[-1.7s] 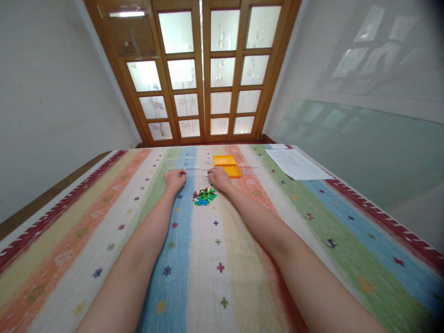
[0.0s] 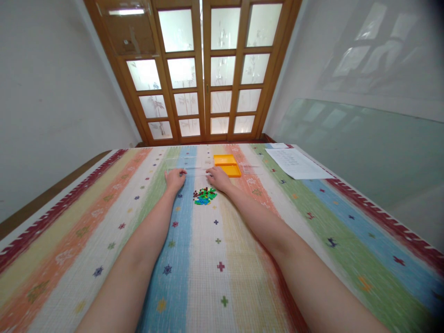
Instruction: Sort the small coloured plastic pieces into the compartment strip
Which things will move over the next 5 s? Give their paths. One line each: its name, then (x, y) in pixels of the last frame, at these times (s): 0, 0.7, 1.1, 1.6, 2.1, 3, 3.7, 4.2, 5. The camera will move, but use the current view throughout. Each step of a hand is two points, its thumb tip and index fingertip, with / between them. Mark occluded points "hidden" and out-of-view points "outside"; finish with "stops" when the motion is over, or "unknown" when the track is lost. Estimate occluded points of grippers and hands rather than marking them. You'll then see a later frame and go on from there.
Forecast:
left hand: (183, 175)/(186, 174) (183, 176)/(186, 174) (183, 177)/(187, 174) (183, 176)/(187, 174) (183, 175)/(187, 174) (183, 175)/(187, 174) (183, 174)/(186, 170) (190, 173)/(192, 172) (199, 178)/(201, 176)

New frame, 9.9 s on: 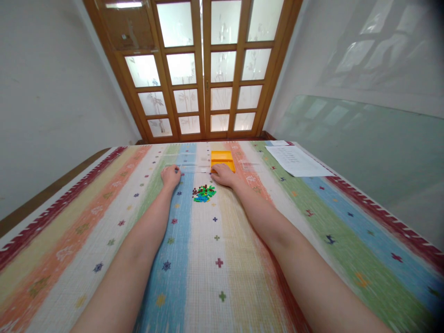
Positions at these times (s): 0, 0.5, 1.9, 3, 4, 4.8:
left hand: (184, 170)/(181, 169) (185, 170)/(182, 169) (184, 169)/(182, 169) (178, 171)/(179, 169) (178, 170)/(179, 168) (220, 201)/(224, 191)
right hand: (212, 176)/(212, 173) (212, 175)/(213, 173) (238, 161)/(235, 161) (228, 169)/(229, 167) (243, 158)/(240, 160) (248, 157)/(244, 160)

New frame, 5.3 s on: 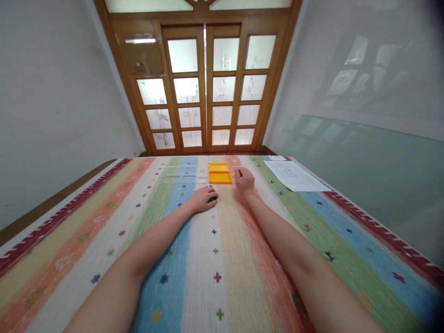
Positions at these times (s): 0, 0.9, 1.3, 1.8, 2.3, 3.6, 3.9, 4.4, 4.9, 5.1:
pile of small coloured plastic pieces: (210, 199) (205, 196) stops
left hand: (217, 202)/(219, 199) (204, 196)/(205, 190) (195, 192)/(199, 191) (191, 193)/(199, 191) (199, 194)/(206, 194) (189, 190)/(191, 189) (188, 197)/(185, 198) (193, 198)/(194, 196) stops
right hand: (238, 172)/(234, 174) (210, 201)/(208, 194) (209, 197)/(208, 194) (211, 196)/(208, 193) stops

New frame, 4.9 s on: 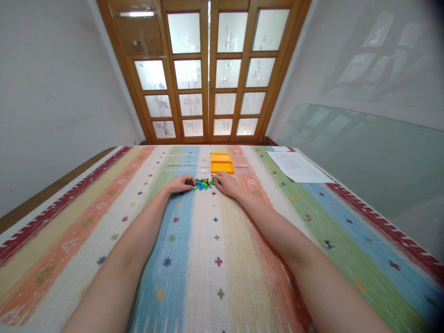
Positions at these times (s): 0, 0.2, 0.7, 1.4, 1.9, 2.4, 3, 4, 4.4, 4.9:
left hand: (195, 189)/(196, 186) (195, 189)/(197, 186) (197, 185)/(198, 185) (186, 169)/(185, 170) (174, 168)/(175, 165) (173, 168)/(173, 164) (180, 171)/(182, 167) (193, 180)/(197, 179) stops
right hand: (215, 183)/(212, 180) (214, 183)/(212, 180) (213, 184)/(212, 180) (204, 194)/(199, 193) (205, 192)/(199, 190) (206, 190)/(201, 189) (208, 188)/(204, 187) (213, 189)/(208, 188) (212, 188)/(209, 189) (225, 172)/(222, 172)

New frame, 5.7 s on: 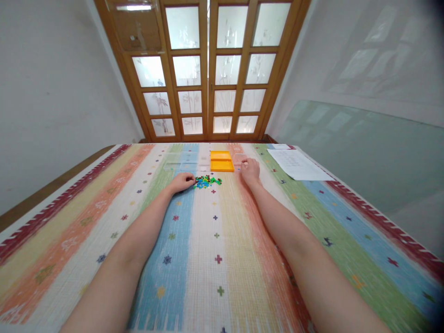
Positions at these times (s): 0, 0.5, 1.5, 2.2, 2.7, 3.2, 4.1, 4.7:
left hand: (194, 183)/(195, 185) (194, 189)/(197, 187) (195, 188)/(196, 187) (196, 186)/(196, 185) (193, 187)/(198, 185) (196, 185)/(198, 185) (174, 165)/(175, 165) (170, 166)/(168, 162)
right hand: (244, 164)/(242, 163) (229, 169)/(227, 168) (216, 184)/(212, 185) (220, 181)/(217, 182) (219, 183)/(215, 182) (218, 183)/(215, 183) (220, 178)/(219, 178) (219, 177)/(216, 178)

